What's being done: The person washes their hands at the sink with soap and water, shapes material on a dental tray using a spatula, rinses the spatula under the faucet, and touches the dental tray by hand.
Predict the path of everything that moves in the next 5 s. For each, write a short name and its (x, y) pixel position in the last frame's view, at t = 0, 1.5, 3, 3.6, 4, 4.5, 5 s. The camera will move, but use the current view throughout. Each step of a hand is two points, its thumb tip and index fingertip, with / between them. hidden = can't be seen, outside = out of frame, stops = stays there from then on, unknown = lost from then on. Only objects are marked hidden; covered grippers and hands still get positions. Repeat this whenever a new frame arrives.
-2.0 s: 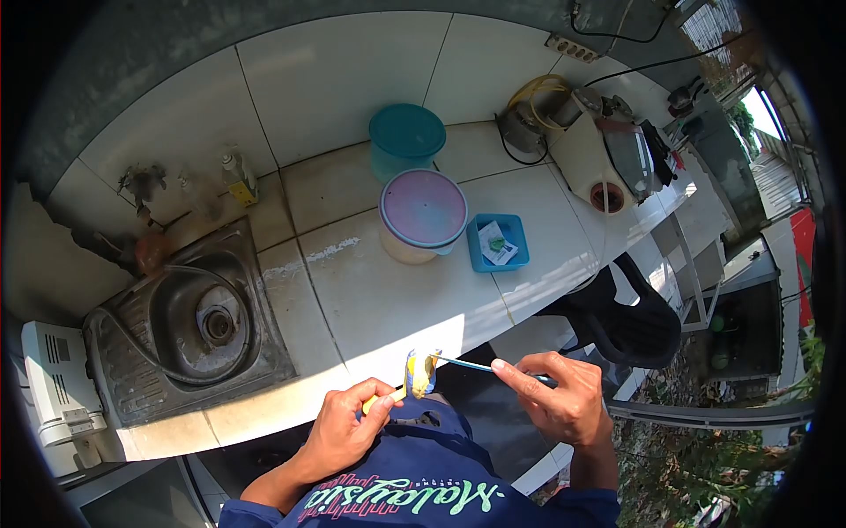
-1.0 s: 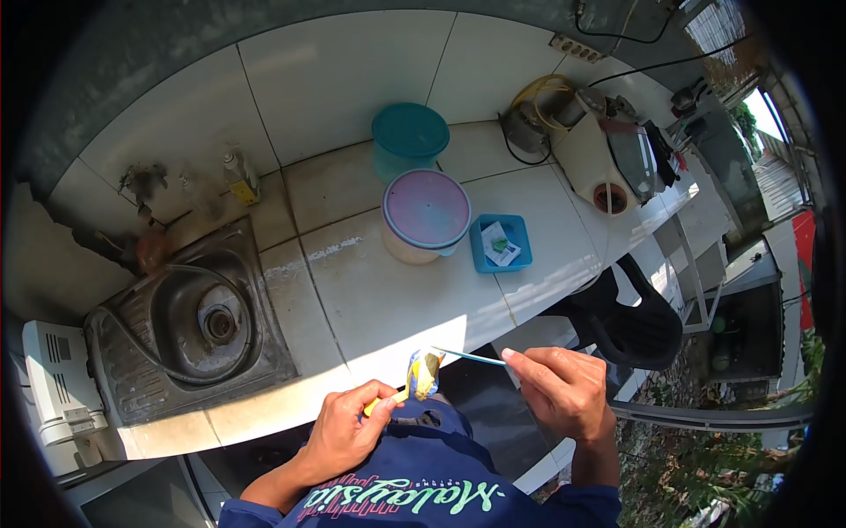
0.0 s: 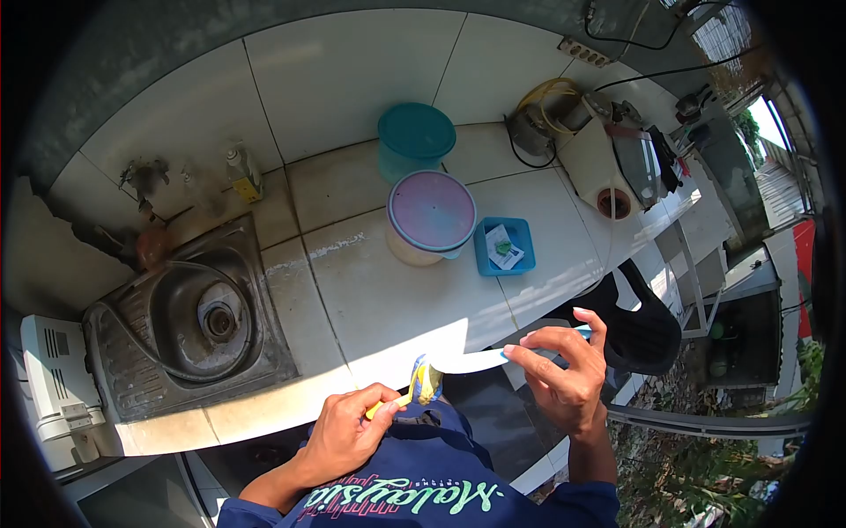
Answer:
yellow dental impression tray: (423, 381) (422, 384) (414, 371) (385, 341) (380, 342) stops
blue plastic spatula: (508, 354) (508, 358) (497, 377) (493, 370) (461, 383) (445, 384) (445, 383)
left hand: (396, 406)/(395, 407) (393, 408)/(396, 413) (383, 397)/(391, 408) (387, 380)/(391, 385) (391, 382)/(390, 387) (385, 385)/(387, 391) (383, 384)/(386, 388)
right hand: (524, 359)/(511, 351) (534, 364)/(511, 352) (513, 378)/(501, 367) (501, 385)/(502, 365) (475, 394)/(473, 375) (464, 395)/(454, 377) (467, 396)/(456, 376)

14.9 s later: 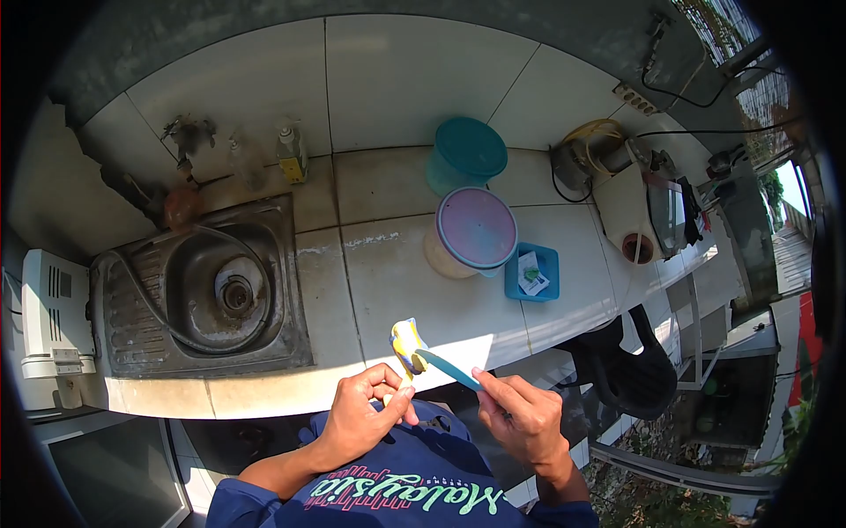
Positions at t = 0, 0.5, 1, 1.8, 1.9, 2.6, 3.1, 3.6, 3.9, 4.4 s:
yellow dental impression tray: (408, 348) (409, 349) (408, 348) (407, 346) (408, 346) (405, 342) (404, 344) (410, 339) (438, 346) (469, 347)
blue plastic spatula: (468, 381) (469, 383) (471, 384) (469, 381) (469, 383) (470, 388) (469, 389) (524, 362) (551, 374) (525, 403)
right hand: (486, 394)/(476, 372) (488, 396)/(478, 374) (491, 396)/(482, 373) (488, 394)/(480, 371) (487, 396)/(479, 373) (489, 402)/(480, 379) (490, 401)/(480, 378) (533, 374)/(532, 357) (555, 379)/(550, 370) (527, 406)/(522, 400)

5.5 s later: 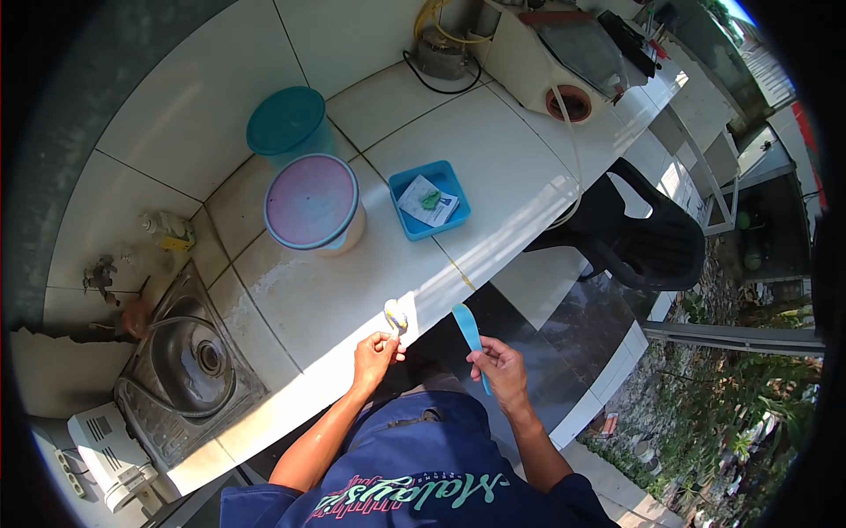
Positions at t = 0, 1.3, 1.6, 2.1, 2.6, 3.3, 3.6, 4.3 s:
blue plastic spatula: (475, 345) (278, 365) (203, 396) (147, 329) (150, 322) (154, 327) (151, 323) (128, 304)
left hand: (395, 337)/(397, 343) (111, 317)/(114, 312) (87, 289)/(79, 280) (88, 280)/(79, 282) (138, 323)/(143, 314) (155, 303)/(159, 296) (151, 303)/(157, 294) (134, 312)/(140, 303)
right hand: (473, 353)/(470, 341) (291, 368)/(289, 361) (220, 400)/(213, 381) (152, 335)/(153, 327) (158, 328)/(159, 321) (161, 333)/(158, 323) (158, 329)/(156, 318) (136, 302)/(142, 304)

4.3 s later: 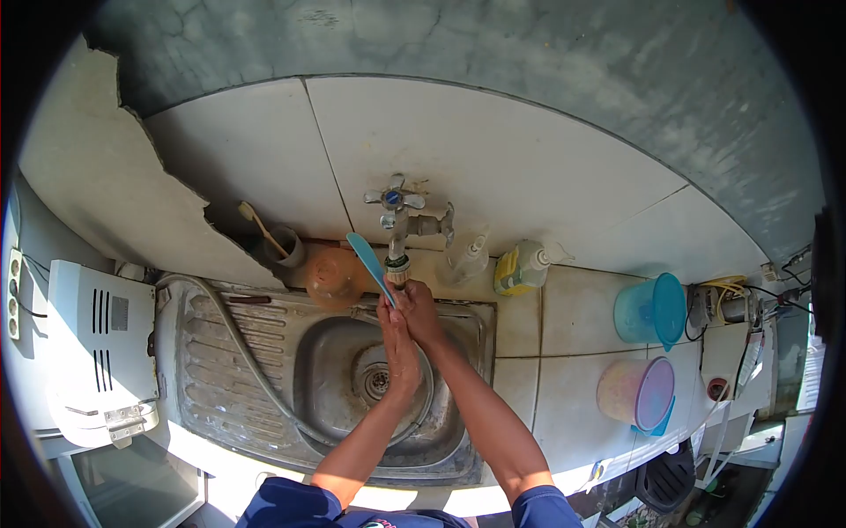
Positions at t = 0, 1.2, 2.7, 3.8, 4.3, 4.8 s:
blue plastic spatula: (375, 271) (345, 346) (292, 244) hidden hidden hidden
metal cross-shaped faucet handle: (394, 198) (394, 198) (394, 198) (403, 201) (386, 180) (420, 211)
left hand: (392, 302)/(394, 288) (353, 330)/(351, 315) (359, 289)/(366, 281) (385, 198)/(366, 170) (355, 171)/(344, 140) (318, 337)/(322, 316)
right hand: (394, 284)/(392, 288) (391, 293)/(385, 296) (399, 312)/(393, 295) (369, 426)/(370, 413) (448, 519)/(447, 499) outside

